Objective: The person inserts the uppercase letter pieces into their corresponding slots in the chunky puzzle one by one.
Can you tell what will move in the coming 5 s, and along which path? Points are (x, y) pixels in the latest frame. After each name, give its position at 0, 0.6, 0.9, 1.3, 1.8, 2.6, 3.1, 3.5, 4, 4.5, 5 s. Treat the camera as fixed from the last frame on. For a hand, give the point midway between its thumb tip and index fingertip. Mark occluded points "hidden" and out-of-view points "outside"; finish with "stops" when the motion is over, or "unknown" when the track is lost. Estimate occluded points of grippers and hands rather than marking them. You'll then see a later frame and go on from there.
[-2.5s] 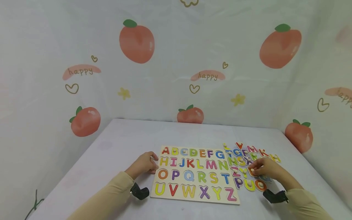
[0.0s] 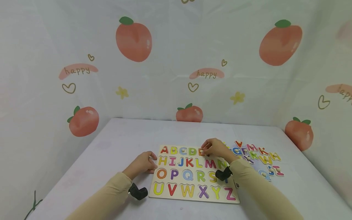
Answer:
purple letter F piece: (245, 152) (245, 152) (245, 152) (244, 151) (245, 152) (222, 143) (210, 150) stops
right hand: (201, 151) (231, 144) (242, 148) (245, 150) (245, 153) (222, 144) (210, 150) (208, 152) (208, 153) (214, 148) (233, 143)

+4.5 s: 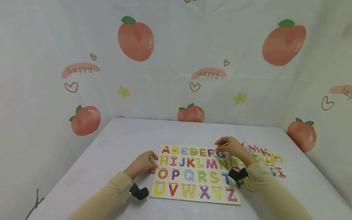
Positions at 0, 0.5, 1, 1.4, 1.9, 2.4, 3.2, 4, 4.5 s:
blue letter G piece: (238, 152) (238, 152) (238, 152) (238, 150) (225, 147) (220, 153) stops
right hand: (215, 148) (235, 144) (237, 152) (236, 152) (224, 148) (219, 153) (218, 155) (232, 144) (250, 141)

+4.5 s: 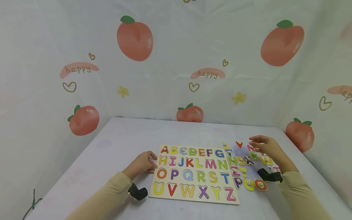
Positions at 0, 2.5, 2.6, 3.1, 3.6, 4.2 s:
yellow letter H piece: hidden (267, 146) (261, 143) (224, 140) (191, 146) (165, 156)
right hand: (249, 141) (268, 145) (261, 143) (223, 141) (189, 147) (165, 157)

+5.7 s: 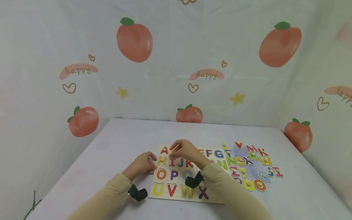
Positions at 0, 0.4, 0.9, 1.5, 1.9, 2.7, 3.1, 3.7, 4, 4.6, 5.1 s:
pink letter I piece: (278, 172) (278, 172) (278, 172) (278, 172) hidden hidden (243, 146) (202, 145) (185, 151) (172, 160) (172, 161)
right hand: (169, 154) (197, 148) (228, 146) (270, 157) unknown

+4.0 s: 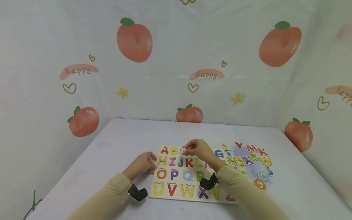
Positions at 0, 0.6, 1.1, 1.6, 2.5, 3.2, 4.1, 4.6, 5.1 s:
pink letter I piece: (185, 151) (172, 160) stops
blue letter J piece: (269, 170) (269, 170) (269, 170) (269, 170) (269, 170) (269, 170) (248, 156) (237, 149) (198, 152)
right hand: (183, 151) (171, 161) (170, 163) (173, 159) (232, 143) (267, 161) unknown

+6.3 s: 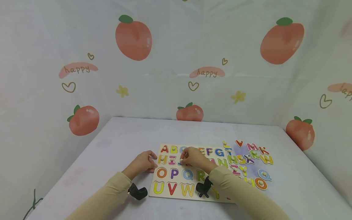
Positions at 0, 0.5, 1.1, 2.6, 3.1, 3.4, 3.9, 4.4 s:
red letter K piece: (263, 150) (263, 150) (263, 150) (263, 150) (263, 150) (263, 149) (230, 136) (196, 154)
right hand: (179, 163) (187, 157) (225, 150) (262, 143) unknown

